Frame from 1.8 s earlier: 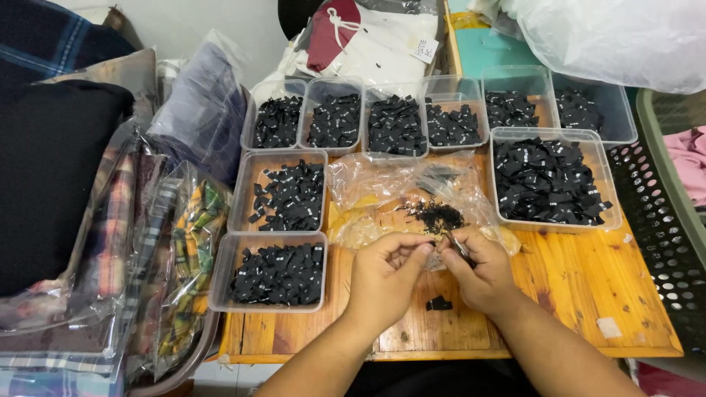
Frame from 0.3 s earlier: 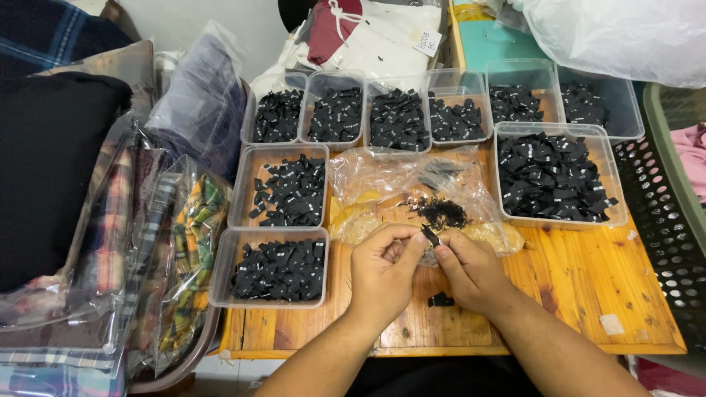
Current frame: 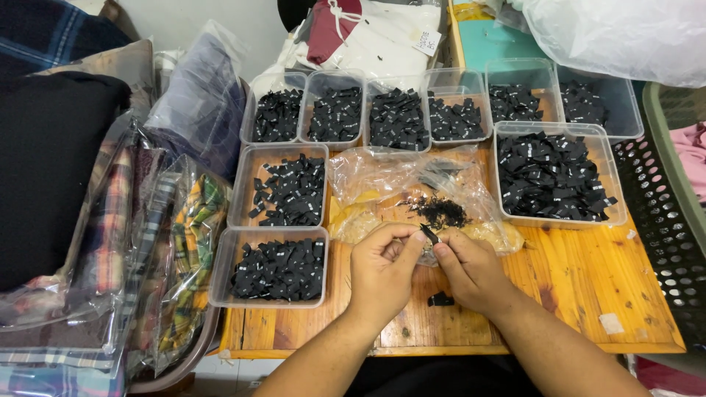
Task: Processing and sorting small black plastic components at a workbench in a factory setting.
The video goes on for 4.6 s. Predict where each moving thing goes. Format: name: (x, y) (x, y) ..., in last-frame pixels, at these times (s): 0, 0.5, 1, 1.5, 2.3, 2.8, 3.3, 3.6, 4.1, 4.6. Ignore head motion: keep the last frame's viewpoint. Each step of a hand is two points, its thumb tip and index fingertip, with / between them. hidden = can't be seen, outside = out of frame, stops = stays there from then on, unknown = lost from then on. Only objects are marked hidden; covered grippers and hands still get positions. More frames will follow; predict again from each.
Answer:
black thread snips: (432, 237) (431, 237) (430, 236) (440, 227) (429, 234) (436, 230) (430, 235) (436, 230) (453, 225) (467, 226)
right hand: (442, 243)/(432, 255) (440, 243)/(430, 255) (437, 242)/(428, 255) (449, 234)/(436, 249) (438, 239)/(429, 251) (446, 234)/(434, 248) (437, 240)/(428, 252) (443, 234)/(432, 246) (460, 233)/(438, 233) (447, 235)/(443, 224)

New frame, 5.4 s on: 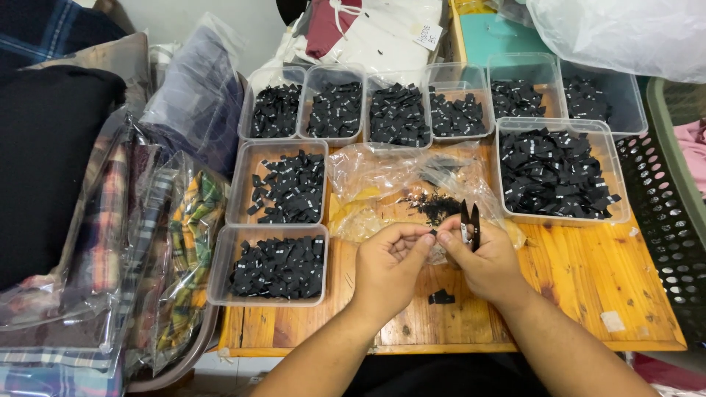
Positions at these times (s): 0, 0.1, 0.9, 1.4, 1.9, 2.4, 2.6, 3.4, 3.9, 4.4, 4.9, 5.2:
black thread snips: (470, 228) (469, 229) (433, 241) stops
small black label piece: (434, 233) (432, 233) (422, 236) stops
right hand: (441, 230)/(438, 226) (440, 230)/(438, 225) (437, 244)/(435, 257) (435, 244)/(434, 258) (435, 243)/(434, 260) (434, 245)/(434, 256) (434, 246)/(435, 257) (437, 240)/(435, 255) (437, 241)/(437, 253) stops

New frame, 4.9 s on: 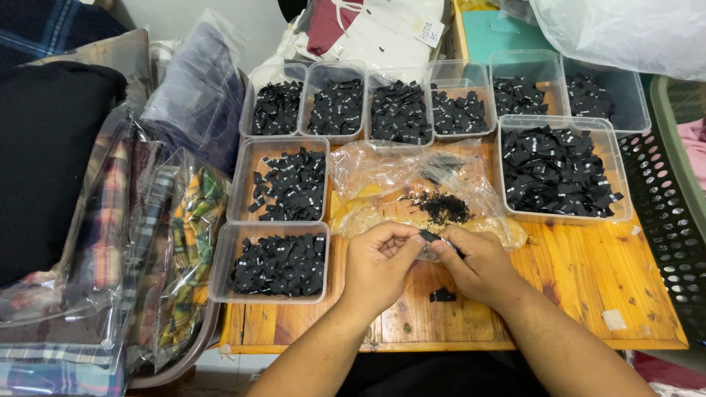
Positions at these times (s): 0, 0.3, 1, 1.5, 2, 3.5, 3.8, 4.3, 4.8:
black thread snips: (436, 239) (435, 239) (436, 232) (435, 235) (460, 238) (467, 229) (464, 233) (455, 231) (429, 237)
left hand: (422, 236)/(424, 232) (422, 236)/(425, 232) (419, 234)/(423, 229) (414, 229)/(422, 217) (417, 233)/(416, 226) (422, 238)/(432, 225) (430, 235)/(430, 217) (413, 226)/(418, 224) (412, 229)/(418, 228)
right hand: (436, 242)/(439, 255) (434, 242)/(437, 255) (442, 233)/(439, 254) (437, 239)/(437, 251) (442, 239)/(443, 245) (438, 231)/(437, 228) (440, 234)/(438, 231) (440, 235)/(432, 236) (434, 246)/(429, 255)

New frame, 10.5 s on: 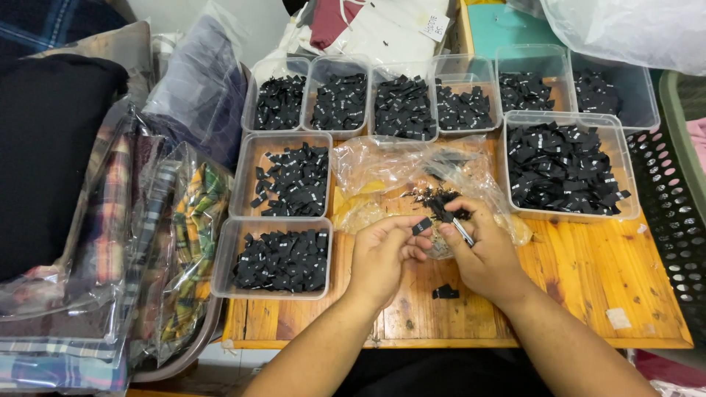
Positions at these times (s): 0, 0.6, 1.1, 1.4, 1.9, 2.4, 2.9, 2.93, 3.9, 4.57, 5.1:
black thread snips: (461, 229) (460, 231) (466, 232) (471, 232) (499, 224) (488, 223) (486, 219) (485, 218) (479, 227) (458, 226) (438, 230)
small black label piece: (448, 291) (448, 291) (448, 291) (448, 291) (448, 291) (450, 292) (450, 273) (449, 272) (449, 230) (439, 223) (427, 221)
left hand: (408, 229)/(425, 220) (425, 226)/(433, 213) (384, 122)/(386, 98) (403, 111)/(393, 96) (450, 252)/(457, 242) (448, 297)/(451, 290) (438, 277)/(448, 274) (438, 271)/(446, 269) (442, 236)/(447, 233) (435, 227)/(438, 218) (424, 223)/(427, 220)
right hand: (446, 226)/(446, 206) (443, 232)/(459, 219) (447, 230)/(450, 217) (454, 232)/(461, 218) (483, 219)/(476, 213) (474, 223)/(469, 215) (472, 220)/(465, 216) (469, 221)/(463, 217) (461, 226)/(456, 221) (461, 229)/(442, 239) (445, 235)/(436, 251)

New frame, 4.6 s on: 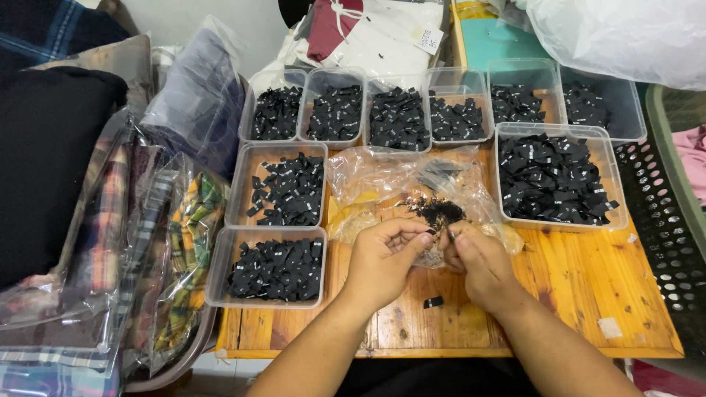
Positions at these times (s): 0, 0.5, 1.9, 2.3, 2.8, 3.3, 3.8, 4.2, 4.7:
black thread snips: (451, 234) (431, 238) (432, 238) (446, 228) (458, 238) (456, 244) (456, 240) (429, 235) (427, 237)
small black label piece: (431, 232) (419, 229) (422, 231) (418, 227) (425, 232) (432, 240) (427, 237) (413, 226) (418, 229)
left hand: (428, 235)/(430, 226) (417, 231)/(419, 228) (419, 232)/(422, 230) (419, 232)/(421, 223) (422, 234)/(424, 229) (433, 241)/(437, 228) (419, 237)/(424, 232) (407, 227)/(414, 225) (414, 231)/(418, 227)
right hand: (454, 238)/(435, 246) (437, 243)/(430, 258) (441, 240)/(434, 259) (459, 236)/(442, 254) (440, 241)/(437, 231) (435, 245)/(433, 243) (443, 236)/(433, 237) (437, 245)/(427, 255) (436, 244)/(429, 258)

